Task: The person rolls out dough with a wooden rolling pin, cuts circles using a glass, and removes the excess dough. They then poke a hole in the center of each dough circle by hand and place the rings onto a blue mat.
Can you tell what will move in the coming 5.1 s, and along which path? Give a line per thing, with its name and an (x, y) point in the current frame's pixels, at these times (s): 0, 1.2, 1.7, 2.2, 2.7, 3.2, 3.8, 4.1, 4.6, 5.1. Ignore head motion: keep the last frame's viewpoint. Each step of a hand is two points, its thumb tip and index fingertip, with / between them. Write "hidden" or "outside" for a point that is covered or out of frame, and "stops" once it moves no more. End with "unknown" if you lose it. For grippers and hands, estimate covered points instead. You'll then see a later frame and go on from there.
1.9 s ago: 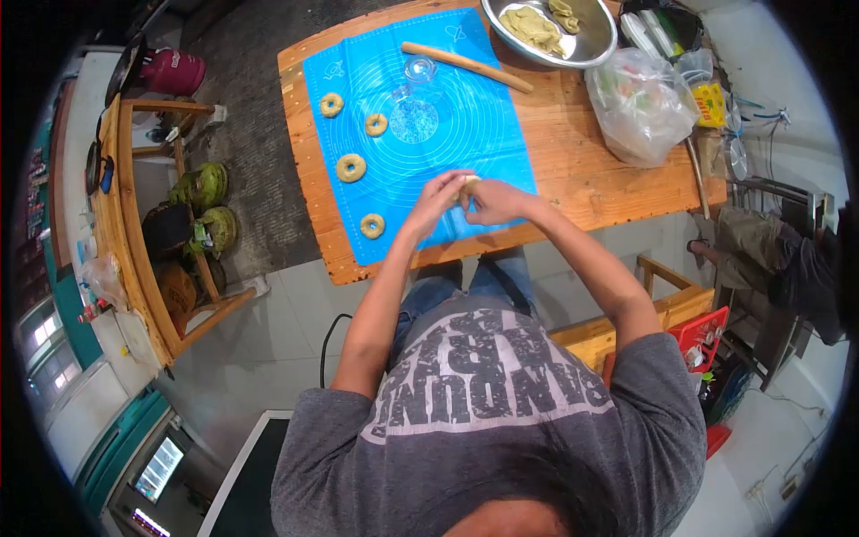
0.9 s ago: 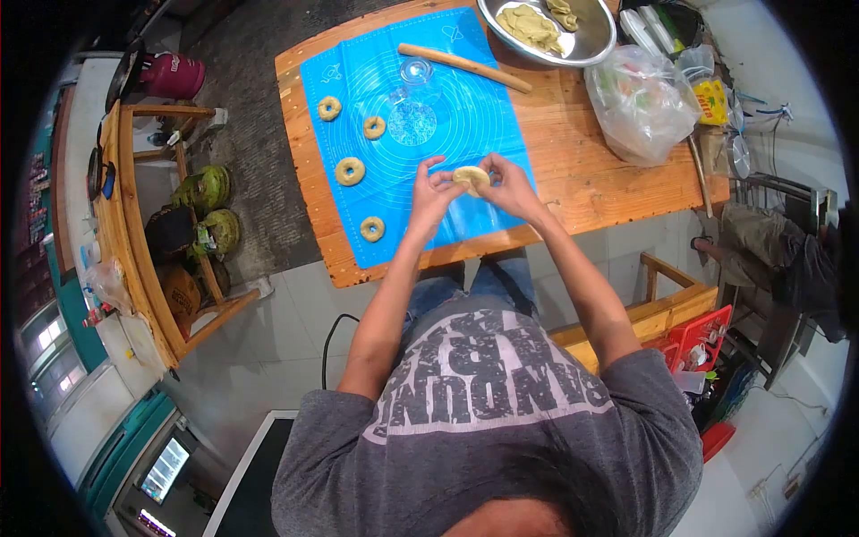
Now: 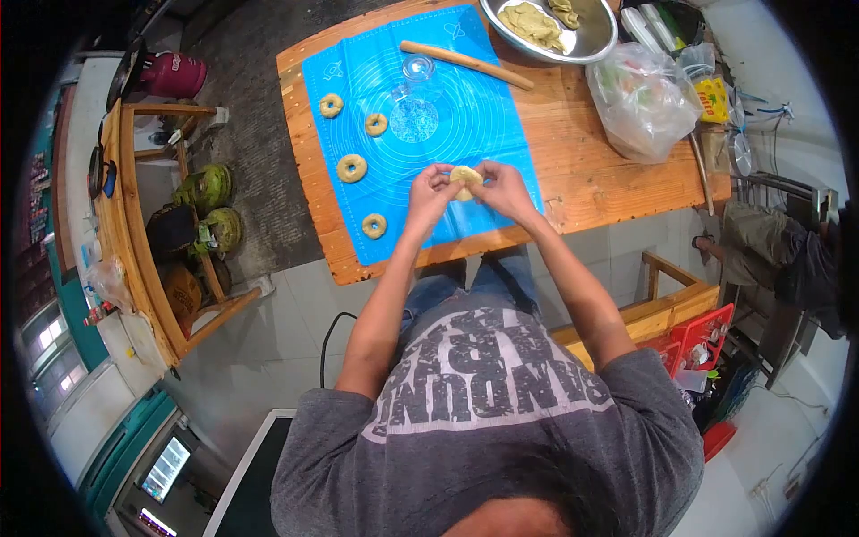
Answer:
left hand: (462, 182)/(457, 170) (471, 201)/(471, 192) (459, 183)/(473, 184) (450, 176)/(467, 188) (461, 187)/(463, 188) (462, 194)/(465, 195) (465, 198)/(467, 189) (469, 200)/(471, 195) (461, 198)/(463, 190) (449, 175)/(467, 180)
right hand: (469, 184)/(471, 181) (476, 175)/(473, 178) (473, 177)/(464, 183) (463, 198)/(466, 188) (470, 189)/(464, 170) (474, 196)/(470, 173) (478, 198)/(468, 171) (475, 198)/(469, 179) (474, 197)/(476, 194) (477, 185)/(472, 161)

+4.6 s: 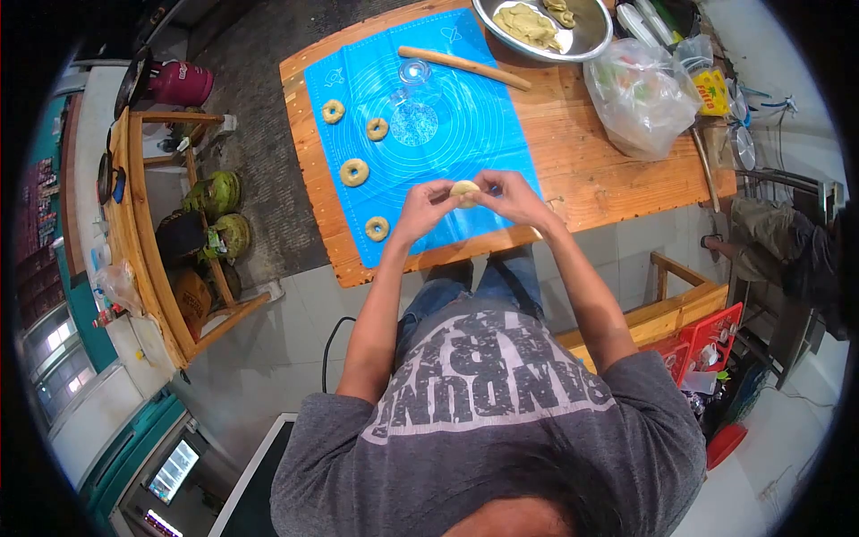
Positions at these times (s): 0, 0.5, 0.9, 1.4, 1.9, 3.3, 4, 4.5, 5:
pale yellow dough ring: (464, 193) (462, 190) (448, 175) (447, 174) (459, 177) (449, 168) (525, 144) (504, 147) (497, 148)
left hand: (460, 199)/(461, 191) (447, 176)/(466, 181) (426, 164)/(450, 166) (428, 165)/(452, 162) (450, 168)/(468, 162) (437, 150)/(468, 152) (419, 156)/(436, 146) stops
right hand: (471, 197)/(474, 194) (473, 185)/(468, 161) (466, 200)/(460, 175) (466, 204)/(460, 176) (479, 204)/(465, 177) (454, 207)/(438, 171) (496, 180)/(498, 120) (472, 178)/(457, 161) (469, 191)/(468, 174)

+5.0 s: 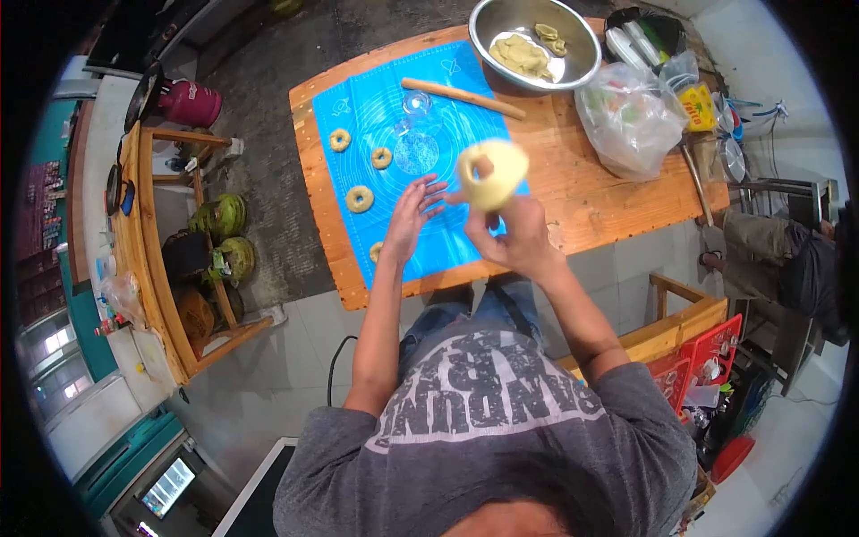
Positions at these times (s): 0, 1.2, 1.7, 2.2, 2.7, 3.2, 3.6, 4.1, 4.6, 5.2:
pale yellow dough ring: (491, 173) (459, 210) (450, 209) (465, 198) (433, 202) (455, 199) (457, 193) (454, 201) (453, 195) (452, 202)
left hand: (420, 182)/(435, 175) (415, 185)/(428, 178) (414, 182)/(426, 173) (411, 178)/(423, 171) (401, 173)/(416, 158) (435, 197)/(445, 180) (439, 195)/(446, 184) (447, 199)/(449, 184) (452, 201)/(447, 184) (443, 194)/(442, 188)
right hand: (466, 213)/(466, 197) (444, 239)/(442, 216) (443, 233)/(446, 220) (435, 246)/(439, 225) (432, 249)/(427, 214) (448, 203)/(442, 198) (450, 200)/(455, 195) (464, 189)/(462, 182) (458, 197)/(461, 188) (460, 195)/(455, 187)

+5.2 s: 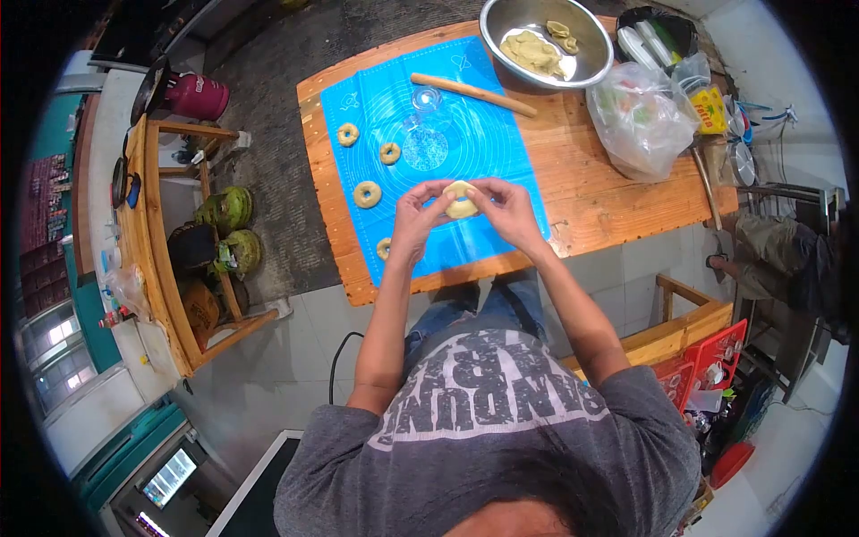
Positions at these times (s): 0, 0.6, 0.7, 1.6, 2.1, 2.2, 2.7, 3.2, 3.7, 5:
pale yellow dough ring: (460, 200) (457, 199) (462, 198) (459, 191) (470, 181) (471, 181) (470, 208) (465, 205) hidden (457, 230)
left hand: (452, 192)/(451, 185) (449, 200)/(456, 197) (441, 192)/(458, 190) (448, 190)/(459, 176) (457, 187)/(468, 168) (456, 188)/(470, 172) (460, 194)/(478, 189) (455, 189)/(478, 191) (467, 205)/(482, 217) (421, 189)/(462, 200)
right hand: (469, 193)/(464, 185) (473, 211)/(466, 201) (475, 216)/(466, 206) (480, 213)/(462, 196) (470, 228)/(459, 190) (474, 218)/(452, 190) (483, 233)/(470, 208) (473, 230)/(443, 213) (463, 238)/(459, 232) (465, 235)/(458, 206)

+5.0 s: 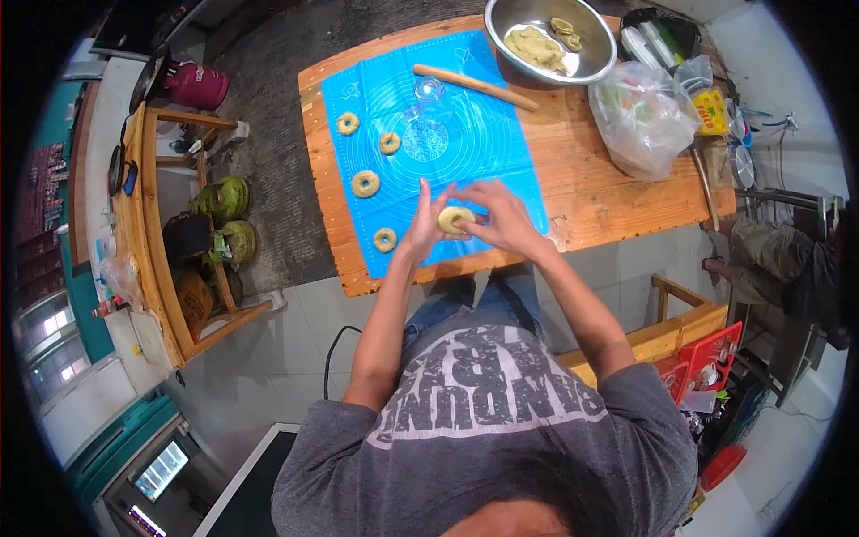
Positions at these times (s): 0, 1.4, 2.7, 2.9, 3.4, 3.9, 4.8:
pale yellow dough ring: (456, 220) (439, 198) (413, 209) (416, 216) stops
left hand: (422, 178)/(462, 191) (433, 190)/(433, 179) (409, 210)/(406, 195) (415, 211)/(414, 202) (415, 210)/(414, 205) (413, 207)/(413, 205) (406, 203)/(411, 203)
right hand: (465, 225)/(458, 196) (445, 183)/(438, 174) (417, 195)/(410, 187) (420, 197)/(414, 191) (420, 219)/(413, 196) (422, 213)/(412, 188) (420, 208)/(412, 198)

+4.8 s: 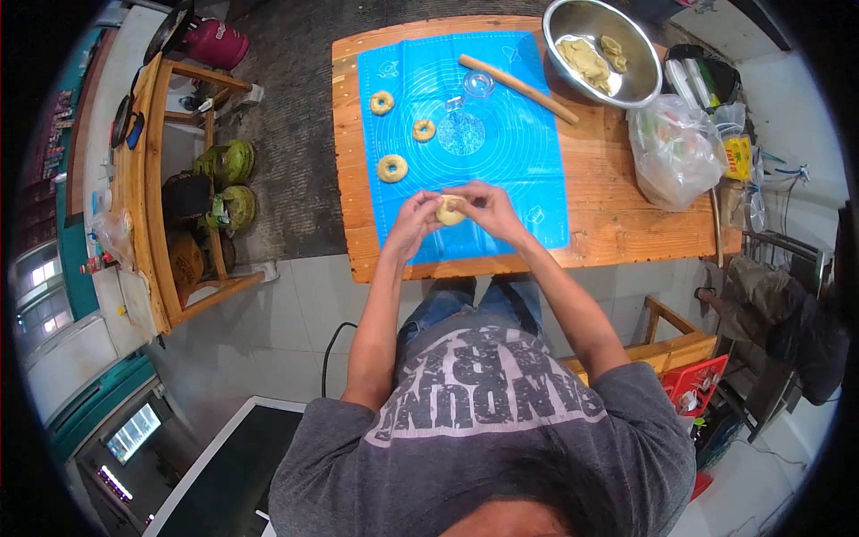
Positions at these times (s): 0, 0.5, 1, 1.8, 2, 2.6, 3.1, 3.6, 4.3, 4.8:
pale yellow dough ring: (451, 209) (444, 200) (447, 204) (444, 187) (445, 175) (444, 177) (446, 175) (454, 201) (486, 170) (510, 183)
left hand: (439, 196)/(442, 197) (443, 199)/(440, 190) (442, 202)/(442, 194) (436, 188)/(434, 176) (424, 182)/(423, 167) (428, 194)/(432, 169) (427, 190)/(433, 189) (443, 177)/(466, 175) (474, 153)/(465, 121) (526, 168)/(507, 148)
right hand: (454, 204)/(446, 192) (447, 202)/(442, 183) (446, 193)/(442, 188) (451, 178)/(447, 172) (459, 168)/(454, 159) (453, 195)/(449, 180) (446, 192)/(449, 178) (473, 228)/(460, 202) (498, 240)/(459, 187) (500, 234)/(493, 227)

